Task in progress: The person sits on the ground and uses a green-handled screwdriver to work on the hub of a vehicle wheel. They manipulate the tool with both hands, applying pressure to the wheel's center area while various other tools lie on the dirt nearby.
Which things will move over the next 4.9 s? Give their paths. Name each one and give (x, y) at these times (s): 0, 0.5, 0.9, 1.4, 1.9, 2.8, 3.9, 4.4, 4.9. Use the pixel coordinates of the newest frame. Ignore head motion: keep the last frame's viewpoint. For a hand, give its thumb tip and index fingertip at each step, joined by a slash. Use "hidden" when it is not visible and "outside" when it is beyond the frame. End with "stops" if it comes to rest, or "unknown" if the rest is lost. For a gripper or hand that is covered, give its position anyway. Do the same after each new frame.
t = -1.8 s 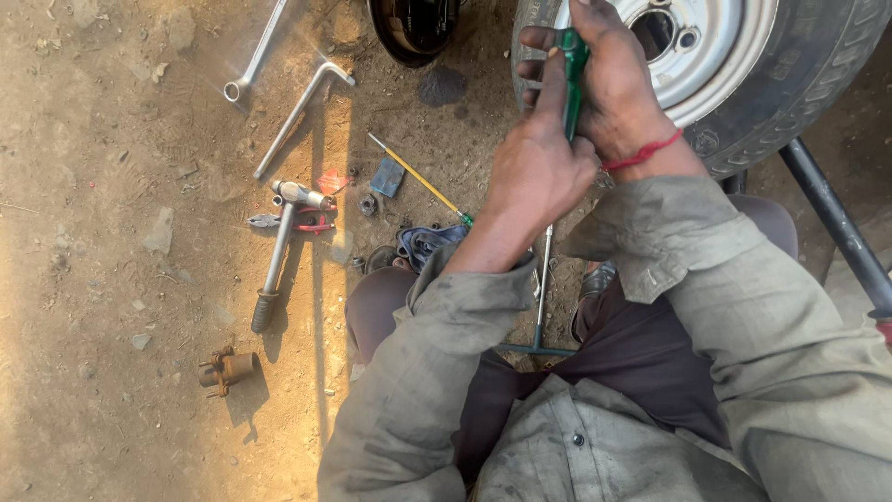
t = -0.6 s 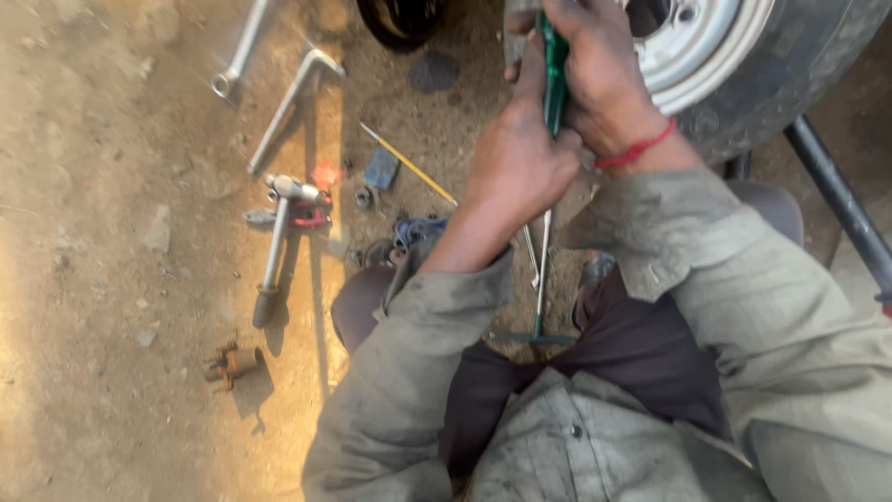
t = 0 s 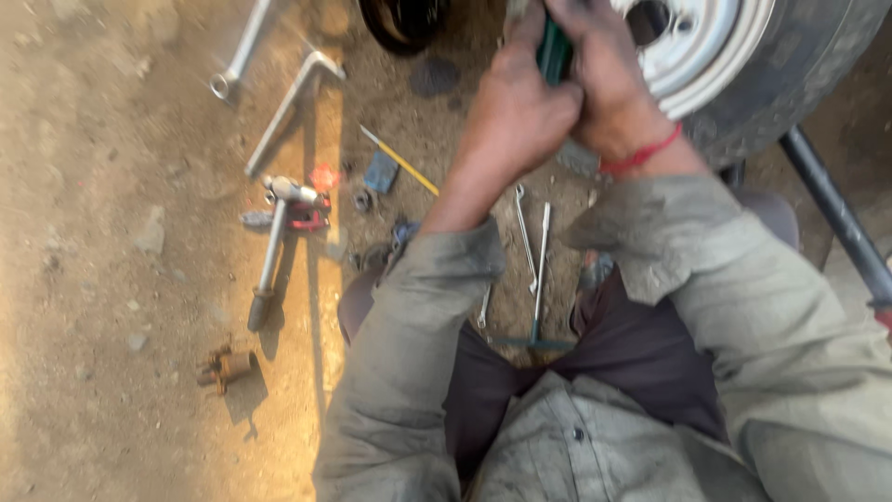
large green-handled screwdriver: (556, 28) (551, 84) (565, 83) (577, 66) (587, 50) (635, 59) (644, 76) (663, 104) (675, 78)
left hand: (578, 74)/outside (571, 186)/(525, 80) (586, 205)/(528, 102) (604, 197)/(544, 90) (621, 173)/(551, 73) (676, 186)/(601, 84) (698, 183)/(621, 104) (724, 202)/(631, 119) (727, 199)/(641, 114)
right hand: outside (541, 84)/(529, 84) (550, 93)/(544, 56) (580, 50)/(556, 51) (589, 48)/(575, 31) (620, 70)/(617, 30) (630, 92)/(641, 40) (643, 124)/(650, 75) (649, 106)/(672, 31)

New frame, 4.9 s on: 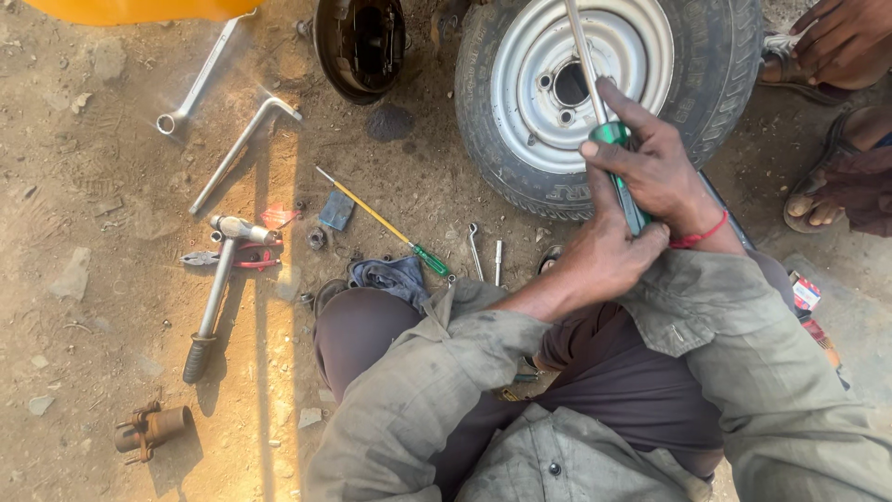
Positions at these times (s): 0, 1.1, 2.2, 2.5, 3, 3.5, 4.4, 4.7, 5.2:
large green-handled screwdriver: (606, 128) (575, 152) (535, 153) (528, 142) (534, 133) (526, 151) (533, 147) (525, 142) (533, 109)
left hand: (659, 232)/(580, 159) (653, 225)/(611, 209) (584, 251)/(509, 186) (549, 299)/(487, 222) (505, 362)/(507, 285) (460, 339)/(471, 280) (458, 346)/(474, 286) (455, 340)/(471, 283) (439, 340)/(439, 313)
right hand: (587, 152)/(601, 89) (564, 173)/(567, 124) (514, 176)/(530, 114) (511, 168)/(527, 110) (512, 159)/(532, 97) (509, 175)/(527, 105) (521, 167)/(534, 89) (506, 164)/(522, 92) (519, 72)/(510, 82)

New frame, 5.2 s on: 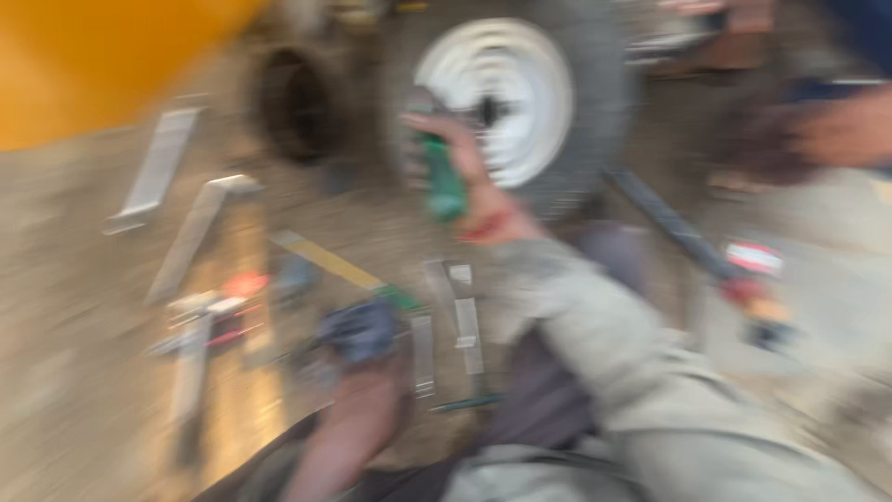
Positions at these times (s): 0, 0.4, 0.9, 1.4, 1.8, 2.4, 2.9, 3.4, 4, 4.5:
large green-handled screwdriver: (433, 145) (423, 158) (469, 203) (486, 151) (484, 150) (470, 125) (478, 157) (479, 178) (432, 196) (533, 118)
left hand: (400, 393)/(398, 364) (410, 400)/(408, 340) (424, 405)/(417, 339) (413, 413)/(401, 344) (409, 415)/(404, 347) (409, 416)/(399, 350) (419, 417)/(411, 350) (436, 428)/(427, 359) (411, 415)/(410, 353) (417, 414)/(420, 349)
right hand: (407, 114)/(406, 124) (397, 176)/(408, 123) (465, 229)/(456, 182) (491, 177)/(482, 133) (486, 175)/(479, 127) (487, 176)/(482, 109) (494, 187)/(485, 149) (496, 202)/(473, 162) (442, 224)/(445, 200) (538, 130)/(569, 132)

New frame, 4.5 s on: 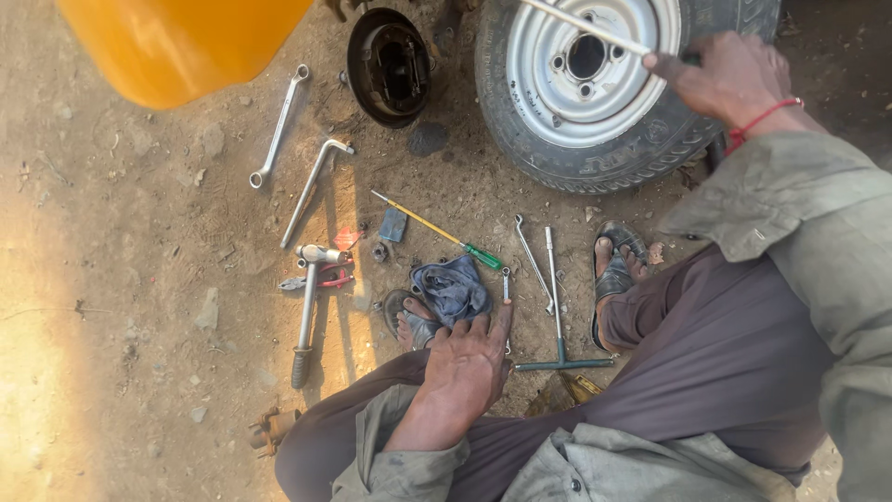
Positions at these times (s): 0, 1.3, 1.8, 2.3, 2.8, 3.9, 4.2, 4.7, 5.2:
large green-handled screwdriver: (644, 53) (620, 70) (587, 85) (564, 74) (560, 79) (574, 91) (580, 67) (575, 45) (594, 46)
left hand: (496, 363)/(502, 301) (483, 376)/(488, 314) (488, 379)/(489, 316) (478, 378)/(479, 319) (486, 373)/(482, 314) (488, 368)/(488, 308) (483, 361)/(487, 304) (483, 370)/(487, 308) (475, 371)/(479, 309)
right hand: (649, 66)/(689, 67) (613, 76)/(638, 89) (583, 92)/(602, 128) (561, 71)/(564, 118) (551, 80)/(561, 123) (570, 90)/(580, 131) (582, 66)/(593, 109) (573, 47)/(585, 89) (586, 49)/(607, 91)

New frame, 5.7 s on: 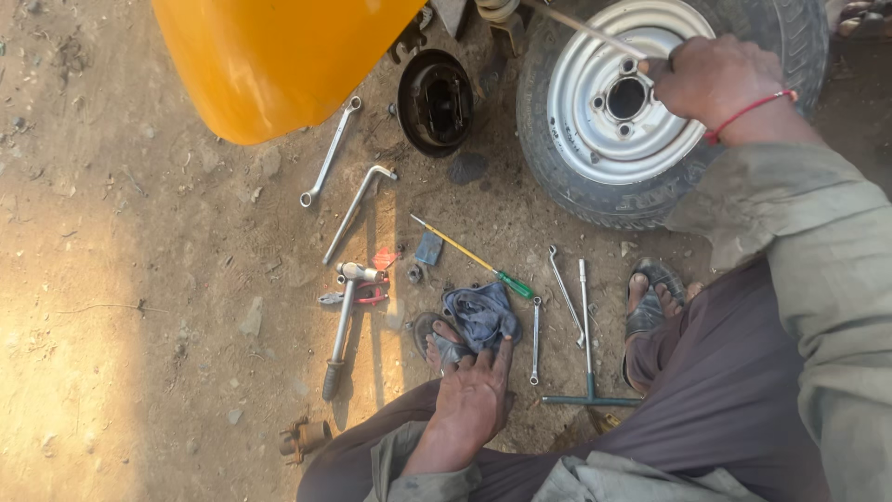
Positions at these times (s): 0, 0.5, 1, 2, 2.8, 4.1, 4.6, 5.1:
large green-handled screwdriver: (643, 60) (631, 132) (597, 145) (574, 138) (564, 160) (562, 157) (559, 150) (561, 150)
left hand: (501, 395)/(503, 335) (516, 403)/(514, 338) (510, 399)/(507, 333) (519, 400)/(517, 334) (504, 397)/(502, 338) (501, 403)/(501, 342) stops
right hand: (642, 67)/(680, 85) (633, 133)/(635, 173) (599, 143)/(602, 187) (565, 134)/(570, 179) (561, 160)/(560, 195) (561, 159)/(557, 197) (557, 152)/(552, 193) (561, 151)/(554, 193)

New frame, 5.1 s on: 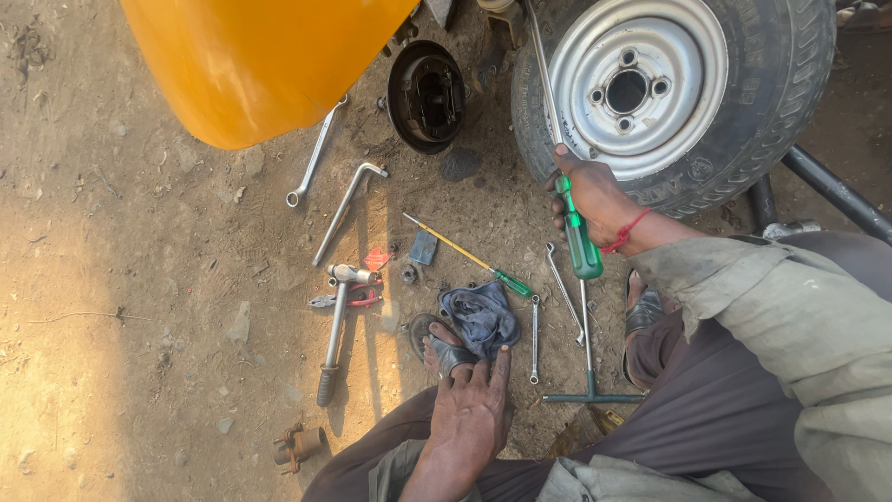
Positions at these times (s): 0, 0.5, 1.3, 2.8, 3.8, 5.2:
large green-handled screwdriver: (559, 145) (558, 134) (558, 126) (582, 130) (558, 126) (583, 104)
left hand: (501, 410)/(498, 347) (499, 407)/(497, 346) (497, 412)/(497, 345) (509, 404)/(506, 337) (592, 273)/(561, 221) (588, 332)/(544, 256)
right hand: (559, 146)/(552, 190) (558, 136)/(551, 179) (559, 132)/(549, 176) (586, 132)/(569, 174) (556, 124)/(546, 166) (575, 101)/(574, 141)

